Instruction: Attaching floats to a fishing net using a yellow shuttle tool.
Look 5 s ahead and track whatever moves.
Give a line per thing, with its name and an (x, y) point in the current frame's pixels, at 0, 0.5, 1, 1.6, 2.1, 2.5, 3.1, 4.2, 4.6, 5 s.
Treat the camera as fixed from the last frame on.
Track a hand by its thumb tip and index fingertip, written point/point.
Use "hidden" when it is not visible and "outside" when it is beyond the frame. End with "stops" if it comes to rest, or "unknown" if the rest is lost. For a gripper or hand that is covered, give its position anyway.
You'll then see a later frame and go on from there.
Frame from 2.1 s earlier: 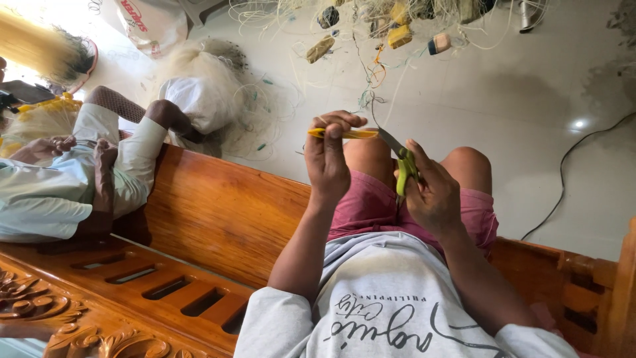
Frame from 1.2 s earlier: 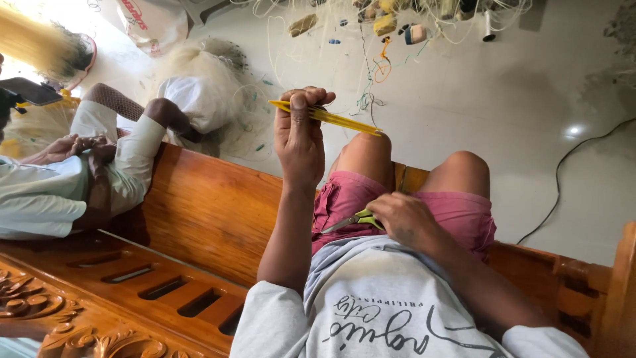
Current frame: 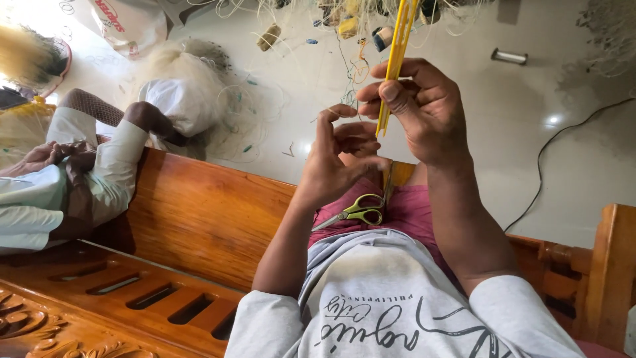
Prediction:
yellow netting shuttle: (397, 55) (371, 68) (355, 84) (394, 140) (585, 95) (472, 110) (518, 84) (428, 120) (468, 103) (474, 116)
tan oblong float: (269, 38) (269, 38) (269, 38) (269, 38) (269, 38) (269, 38) (195, 84) (267, 128) (335, 120) (336, 89)
left hand: (387, 166)/(355, 118) (370, 129)/(314, 111) (360, 126)/(315, 127) (325, 120)/(290, 116) (284, 114)/(285, 122) (414, 138)/(419, 131) (219, 63)/(223, 47) (286, 129)/(283, 122) (356, 134)/(355, 117) (230, 41)/(248, 34)
right hand: (383, 85)/(374, 75) (365, 103)/(359, 89) (355, 111)/(347, 92) (400, 151)/(397, 125) (563, 88)/(537, 95) (426, 104)/(417, 86) (479, 70)/(471, 69) (412, 123)/(393, 124) (417, 97)/(407, 83) (430, 106)/(432, 99)

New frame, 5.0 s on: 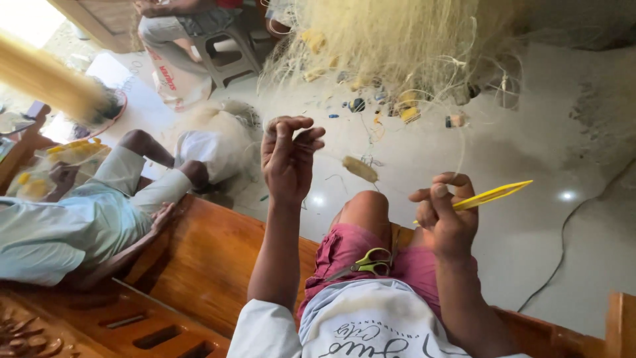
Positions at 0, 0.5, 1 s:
yellow netting shuttle: (475, 201) (476, 208) (583, 241)
tan oblong float: (360, 169) (363, 185) (512, 184)
pale fishing net with floats: (397, 48) (397, 48) (407, 59)
left hand: (281, 128)/(296, 124) (284, 156)/(297, 151) (184, 48)/(198, 22)
right hand: (437, 188)/(439, 182) (448, 198)/(446, 193) (633, 245)/(623, 268)

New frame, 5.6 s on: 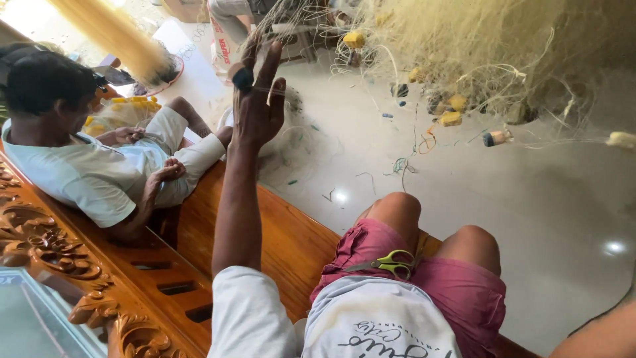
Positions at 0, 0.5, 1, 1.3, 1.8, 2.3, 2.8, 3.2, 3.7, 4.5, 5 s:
yellow netting shuttle: hidden hidden (608, 264) (552, 263) (491, 223) (540, 205) (526, 225) (537, 230) (505, 214) (449, 229) (410, 273)
tan oblong float: hidden hidden (565, 193) (443, 167) (365, 160) (363, 171) (397, 132) (379, 120) (344, 127) (352, 150) (348, 137)
left hand: (278, 79)/(275, 48) (282, 86)/(281, 57) (351, 187)/(379, 188) (428, 206)/(475, 197) (384, 163)/(385, 152) (377, 179)/(377, 169) (392, 168)/(456, 161) (411, 126)/(436, 144) (360, 126)/(391, 120) (378, 148)/(394, 145) (383, 150)/(387, 146)

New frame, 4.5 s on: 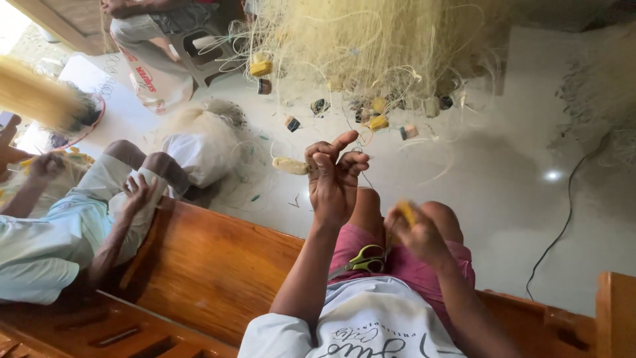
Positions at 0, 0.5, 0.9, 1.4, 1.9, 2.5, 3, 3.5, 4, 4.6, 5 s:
yellow netting shuttle: (407, 214) (384, 262) (368, 256) (388, 233) (410, 215) (416, 211) (420, 208) (423, 204) (406, 173) (408, 175) (419, 204)
green-handled scissors: (356, 263) (354, 264) (354, 264) (384, 241) (383, 206) (378, 199) (378, 195) (387, 192) (392, 166) (395, 168) (405, 201)
tan oblong float: (291, 166) (282, 155) (274, 142) (284, 136) (287, 154) (286, 168) (287, 166) (287, 157) (293, 159) (301, 163) (291, 152)
left hand: (317, 157)/(331, 150) (321, 159)/(324, 155) (335, 141)/(306, 142) (337, 126)/(316, 137) (338, 140)/(324, 150) (338, 151)/(324, 164) (339, 149)/(325, 164) (338, 147)/(325, 157) (337, 159)/(333, 158) (347, 168)/(342, 168) (315, 155)/(327, 160)
right hand: (390, 217)/(389, 214) (391, 270)/(385, 261) (379, 266)/(367, 249) (392, 249)/(375, 221) (382, 237)/(373, 206) (387, 229)/(373, 200) (389, 226)/(374, 196) (393, 220)/(379, 190) (402, 184)/(404, 152) (405, 178)/(405, 150) (417, 202)/(414, 178)

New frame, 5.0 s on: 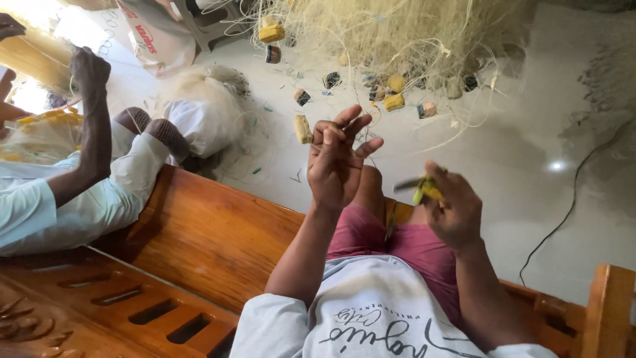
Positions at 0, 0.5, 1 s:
yellow netting shuttle: (432, 191) (365, 239) (380, 212)
green-handled scissors: (418, 187) (355, 245) (362, 242)
tan oblong float: (302, 128) (289, 120) (295, 121)
left hand: (328, 133)/(341, 139) (319, 125)/(328, 131) (338, 132)/(334, 132)
right hand: (429, 189)/(430, 163) (381, 249)/(366, 233) (375, 219)/(375, 209)

